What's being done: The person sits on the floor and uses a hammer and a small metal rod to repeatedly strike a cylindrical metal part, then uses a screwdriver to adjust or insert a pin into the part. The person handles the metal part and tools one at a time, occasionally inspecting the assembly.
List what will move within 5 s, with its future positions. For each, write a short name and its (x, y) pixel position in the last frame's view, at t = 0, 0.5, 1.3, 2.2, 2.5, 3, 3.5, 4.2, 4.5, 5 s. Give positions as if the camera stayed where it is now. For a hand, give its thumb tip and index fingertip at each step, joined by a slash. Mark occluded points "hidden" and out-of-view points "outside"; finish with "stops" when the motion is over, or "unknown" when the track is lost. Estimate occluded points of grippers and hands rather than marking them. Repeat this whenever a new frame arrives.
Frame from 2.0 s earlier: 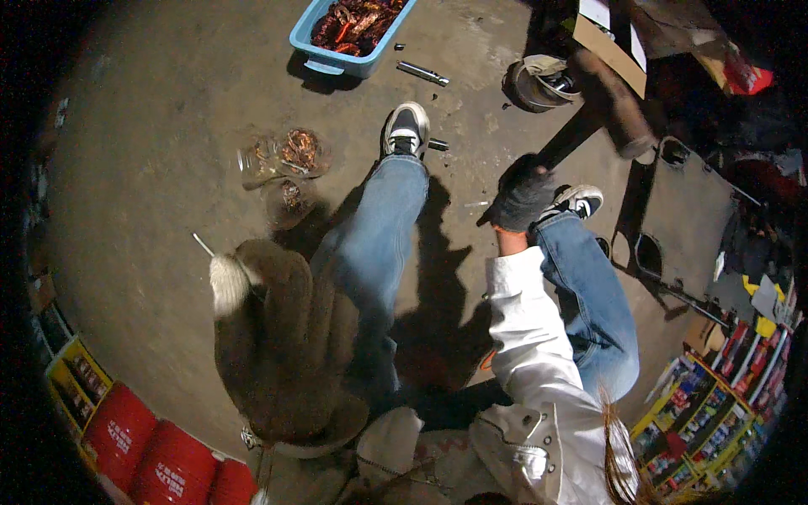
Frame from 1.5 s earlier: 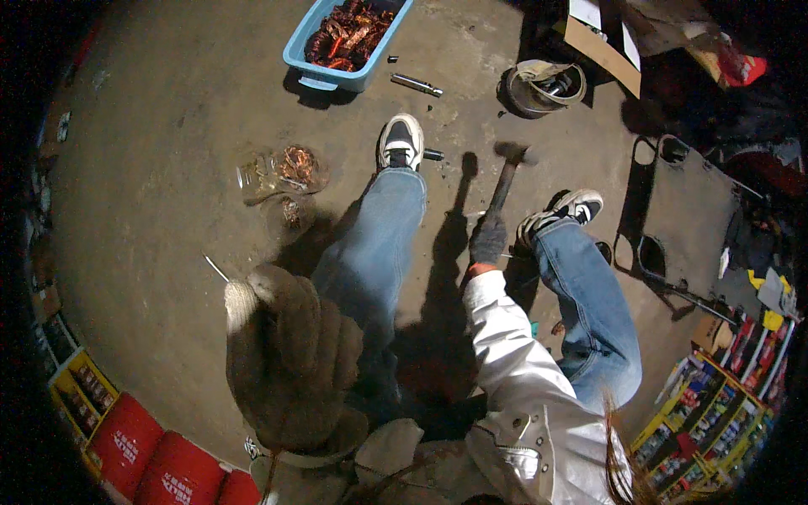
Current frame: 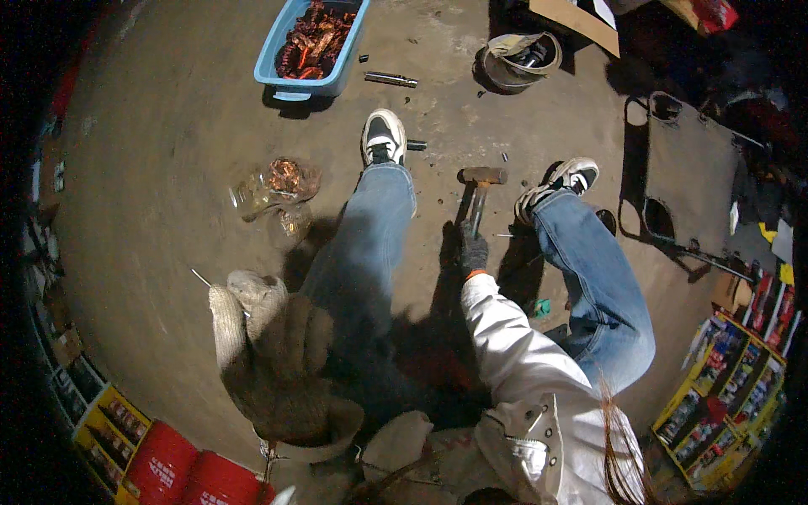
rusty hammer with dark handle: (477, 208) (489, 217) (566, 404) stops
green-handled screwdriver: (212, 287) (207, 282) (215, 281) (463, 374) (536, 386) (519, 361) (516, 363) (486, 330) (528, 311) (632, 356)
black cylindrical part with metal tip: (415, 145) (415, 145) (412, 143) outside outside (658, 467) (651, 461) (556, 382) outside outside
left hand: (210, 295)/(242, 303) (237, 314)/(242, 275) (232, 294)/(253, 289) (551, 330)/(596, 311) (584, 344)/(624, 334) (561, 351)/(577, 319) (574, 356)/(579, 316) (467, 244)/(490, 233) (400, 310)/(429, 257) (517, 385)/(543, 290)
right hand: (459, 223)/(458, 236) (456, 235)/(455, 246) (411, 152)/(414, 139) (524, 398)/(603, 348) (559, 402)/(626, 365) (589, 387)/(618, 345) (610, 340)/(612, 308) (492, 345)/(505, 303) (565, 329)/(569, 291) (633, 362)/(665, 345)

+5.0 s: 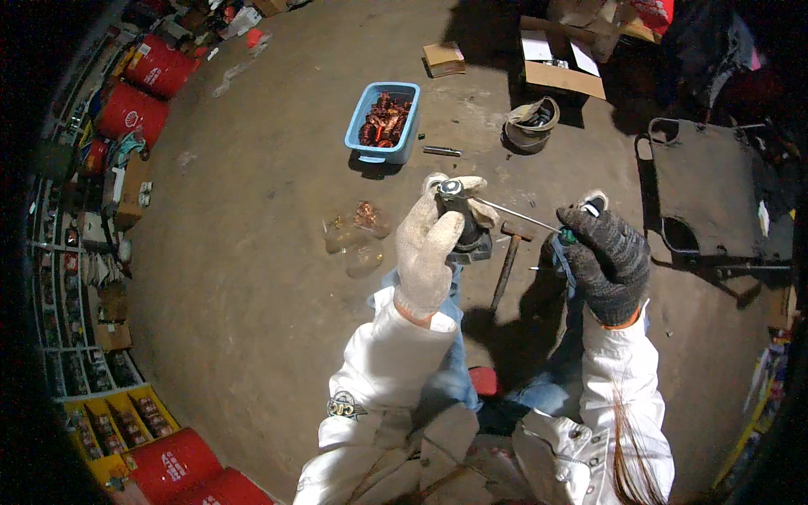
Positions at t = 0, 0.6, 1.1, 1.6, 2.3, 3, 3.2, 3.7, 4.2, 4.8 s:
green-handled screwdriver: (555, 230) (568, 208) (561, 217) (542, 229) (553, 224) (568, 238) (571, 241) (551, 237) (513, 232) (537, 239)
black cylindrical part with metal tip: (462, 220) (486, 226) (479, 232) (495, 235) (489, 225) (482, 228) (483, 227) (471, 220) (488, 223) (474, 216)
left hand: (457, 213)/(476, 189) (486, 218)/(501, 200) (475, 217)/(501, 195) (516, 239)/(519, 211) (514, 243)/(506, 209) (494, 234)/(494, 206) (491, 233)/(494, 205) (481, 232)/(484, 200) (492, 235)/(497, 202) (475, 226)/(482, 200)
right hand: (569, 244)/(570, 211) (568, 220)/(577, 191) (573, 226)/(564, 208) (549, 240)/(543, 217) (568, 225)/(556, 210) (585, 241)/(577, 222) (585, 245)/(580, 223) (562, 245)/(556, 229) (532, 250)/(517, 239) (545, 249)/(541, 230)

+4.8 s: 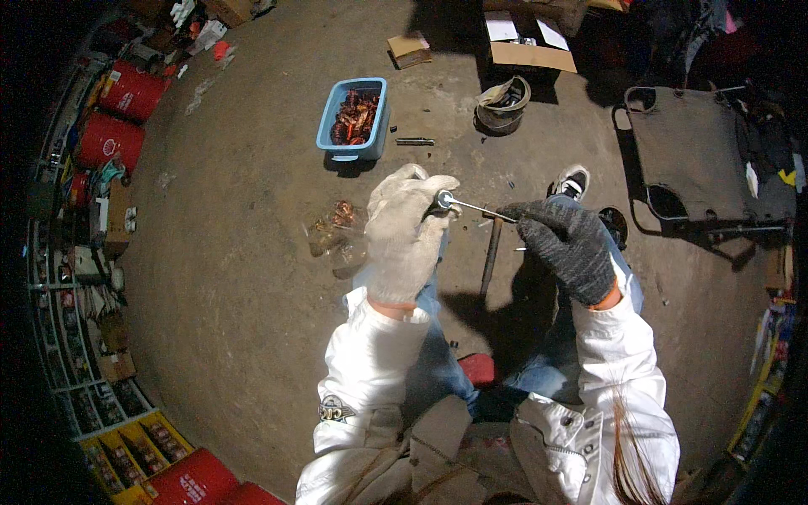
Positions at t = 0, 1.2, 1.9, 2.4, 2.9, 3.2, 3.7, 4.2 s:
rusty hammer with dark handle: (492, 250) (492, 250) (492, 250) (492, 250) (494, 253) (491, 252) (496, 222) (489, 204)
green-handled screwdriver: (510, 220) (502, 178) (460, 186) (354, 222) (359, 211) (361, 206) (335, 202) (327, 214)
black cylindrical part with metal tip: (441, 203) (478, 184) (448, 197) (449, 188) stops
left hand: (444, 214)/(448, 186) (354, 195)/(343, 169) (349, 225)/(335, 204) (384, 199)/(377, 182) (335, 199)/(359, 201) (348, 193)/(373, 198) (339, 204)/(362, 199) (327, 203)/(334, 214)
right hand: (520, 230)/(514, 210) (487, 186)/(492, 194) (460, 185)/(469, 191) (379, 251)/(374, 229) (483, 272)/(496, 272) (475, 269)/(482, 269) (484, 236)/(485, 237) (479, 219)/(482, 223)

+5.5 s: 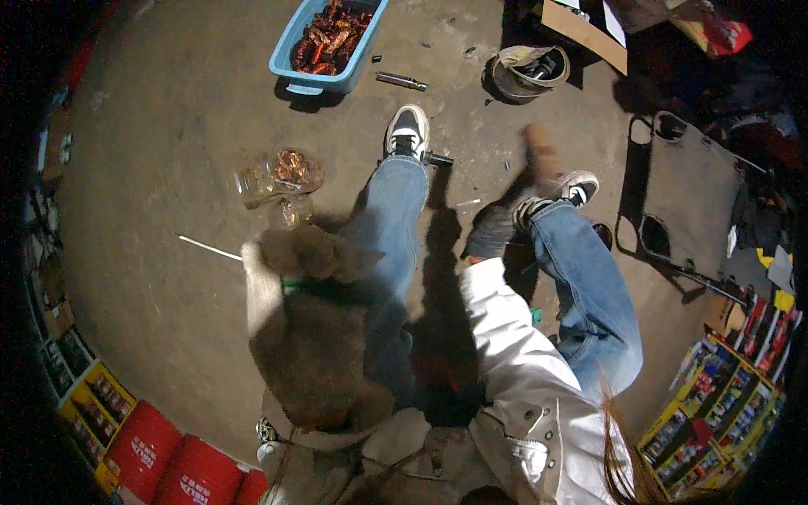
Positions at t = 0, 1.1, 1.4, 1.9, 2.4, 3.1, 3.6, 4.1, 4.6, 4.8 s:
rusty hammer with dark handle: (519, 187) (538, 170) (465, 198) (568, 177) (542, 166) (529, 172) (497, 181) (480, 211) (470, 208) (467, 219)
left hand: (253, 253)/(289, 264) (296, 251)/(306, 246) (282, 249)/(298, 253) (256, 262)/(293, 263) (266, 267)/(306, 252) (246, 273)/(287, 253) (247, 259)/(302, 248) (278, 264)/(313, 253) (305, 273)/(314, 245) (262, 276)/(315, 261)
right hand: (482, 208)/(492, 206) (510, 198)/(503, 203) (457, 218)/(467, 213) (516, 201)/(509, 202) (501, 201)/(504, 203) (489, 210)/(496, 204) (481, 215)/(482, 216) (462, 227)/(465, 233) (460, 221)/(465, 231) (452, 236)/(454, 241)

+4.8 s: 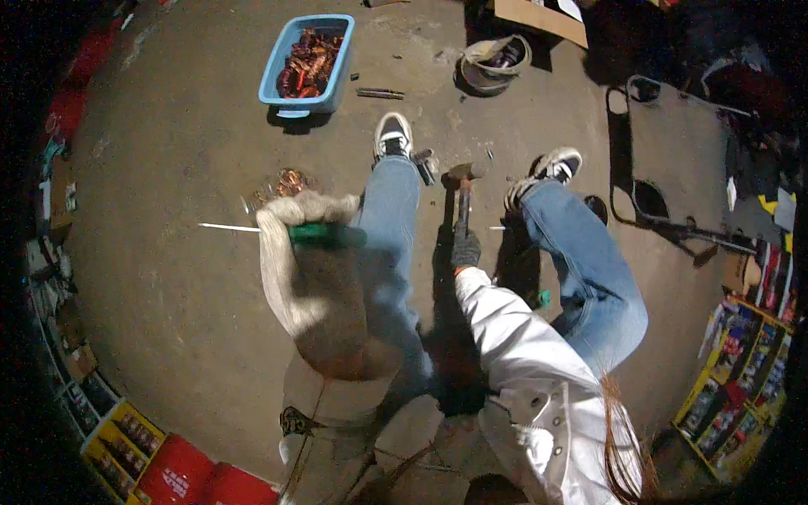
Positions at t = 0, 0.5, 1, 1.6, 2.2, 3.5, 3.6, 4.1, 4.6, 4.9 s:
rusty hammer with dark handle: (463, 207) (482, 230) (506, 258) stops
green-handled screwdriver: (289, 232) (274, 241) (271, 219) (421, 171) (475, 200) (492, 191) (493, 191) (495, 192) (615, 151) (553, 182)
black cylindrical part with metal tip: (425, 165) (425, 165) (431, 150) (492, 220) (656, 260) (650, 243) (645, 240) (606, 192) (564, 244) (540, 225)
left hand: (266, 230)/(309, 214) (241, 233)/(278, 218) (235, 200)/(271, 207) (470, 185)/(441, 108) (510, 201)/(524, 159) (501, 203)/(506, 167) (506, 198)/(509, 162) (504, 177)/(503, 143) (490, 196)/(506, 157) (477, 184)/(488, 155)
right hand: (451, 224)/(455, 230) (466, 244)/(471, 251) (421, 169)/(431, 172) (493, 150)/(497, 143) (533, 214)/(545, 165) (487, 246)/(504, 212) (488, 239)/(499, 214) (511, 182)/(524, 167) (614, 151)/(583, 147) (548, 199)/(536, 166)

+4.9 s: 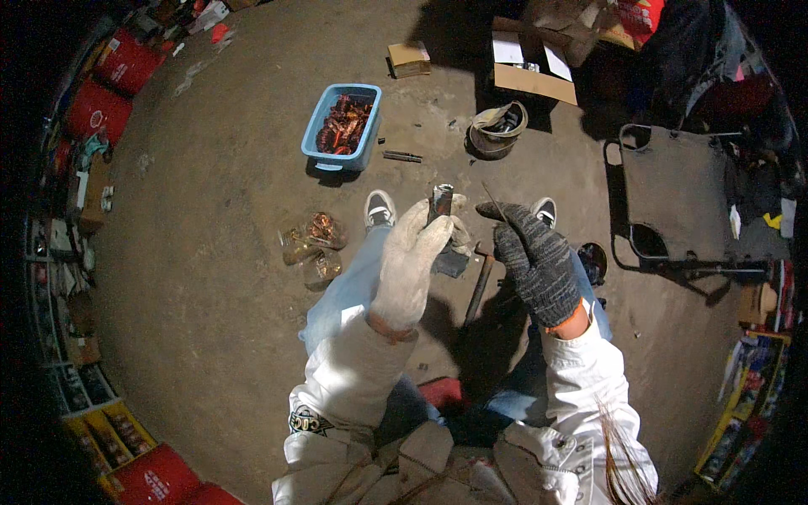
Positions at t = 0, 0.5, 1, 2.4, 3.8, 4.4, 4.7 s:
green-handled screwdriver: (505, 220) (509, 223) (492, 226) (462, 229) (466, 221) (475, 233) (503, 205)
black cylindrical part with metal tip: (443, 222) (447, 228) (439, 223) (427, 218) (408, 210) (416, 222) (437, 228)
left hand: (443, 221)/(455, 203) (443, 230)/(455, 197) (450, 225)/(449, 201) (446, 211)/(443, 220) (432, 206)/(423, 195) (449, 226)/(434, 217) (458, 221)/(459, 211)
right hand: (500, 232)/(493, 209) (505, 242)/(503, 204) (503, 255)/(499, 221) (466, 256)/(463, 225) (479, 245)/(471, 216) (489, 259)/(479, 227) (512, 225)/(507, 196)

